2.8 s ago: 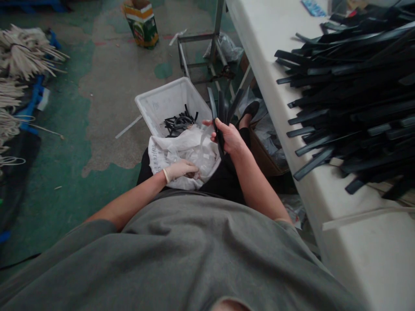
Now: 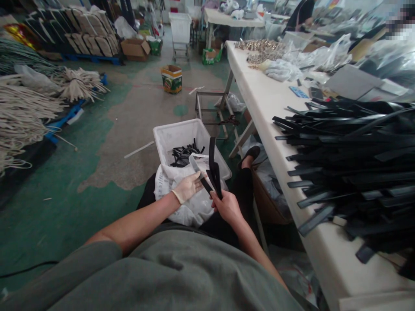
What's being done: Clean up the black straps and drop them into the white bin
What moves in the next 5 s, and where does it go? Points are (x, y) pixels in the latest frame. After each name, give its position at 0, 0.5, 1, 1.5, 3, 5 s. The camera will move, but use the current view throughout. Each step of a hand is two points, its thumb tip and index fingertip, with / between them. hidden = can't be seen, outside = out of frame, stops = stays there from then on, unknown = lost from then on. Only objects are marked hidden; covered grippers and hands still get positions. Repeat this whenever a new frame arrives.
bunch of black straps: (214, 173) (203, 171) (208, 174) (220, 177) (231, 192) (261, 173)
left hand: (202, 174)/(204, 175) (204, 179)/(204, 183) (197, 174)/(199, 177) (193, 171)/(197, 172) (187, 171)/(193, 174) (205, 181)/(204, 192)
right hand: (210, 190)/(210, 197) (205, 188)/(205, 195) (205, 191)/(206, 199) (213, 193)/(209, 188) (223, 216)/(218, 217) (244, 183)/(243, 178)

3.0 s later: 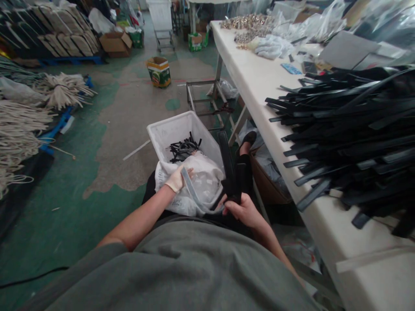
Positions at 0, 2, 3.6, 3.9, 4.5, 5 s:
bunch of black straps: (230, 180) (256, 157) (214, 165) (226, 151) (234, 135) (215, 159)
left hand: (185, 165)/(192, 167) (203, 172)/(204, 183) (199, 184)/(198, 188) (206, 196)/(206, 197) (199, 199)/(199, 202) (186, 166)/(185, 170)
right hand: (223, 203)/(219, 205) (241, 169)/(239, 164) (202, 173)/(194, 180) (208, 165)/(206, 168) (215, 149)/(214, 154) (213, 158)/(207, 169)

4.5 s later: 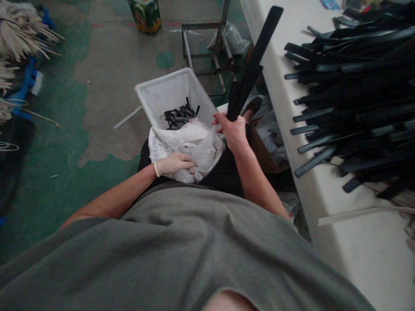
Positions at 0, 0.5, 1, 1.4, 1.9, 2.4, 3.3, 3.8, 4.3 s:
bunch of black straps: (241, 91) (215, 123) (224, 131) (216, 133) (208, 140) (197, 135) (197, 139) (208, 143) (209, 138)
left hand: (197, 166)/(197, 168) (182, 131)/(182, 136) (187, 125)/(188, 131) (190, 130)/(189, 135) (192, 134)/(191, 138) (190, 131)/(190, 134) (203, 137)/(203, 140) (200, 139)/(204, 139) (192, 136)/(204, 142)
right hand: (216, 110)/(214, 117) (214, 123)/(206, 136) (209, 148)/(213, 154) (211, 148)/(215, 154) (209, 153)/(212, 162) (207, 147)/(211, 155) (205, 148)/(206, 154) (208, 148)/(205, 138) (210, 151)/(209, 151)

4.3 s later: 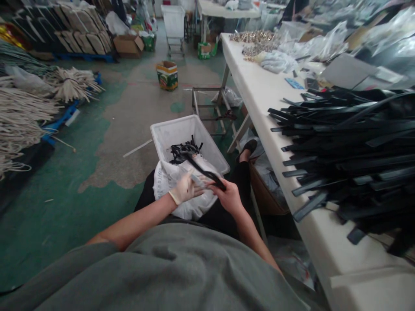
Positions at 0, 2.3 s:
bunch of black straps: (209, 175) (213, 150)
right hand: (209, 188)/(208, 187) (233, 169)/(234, 164)

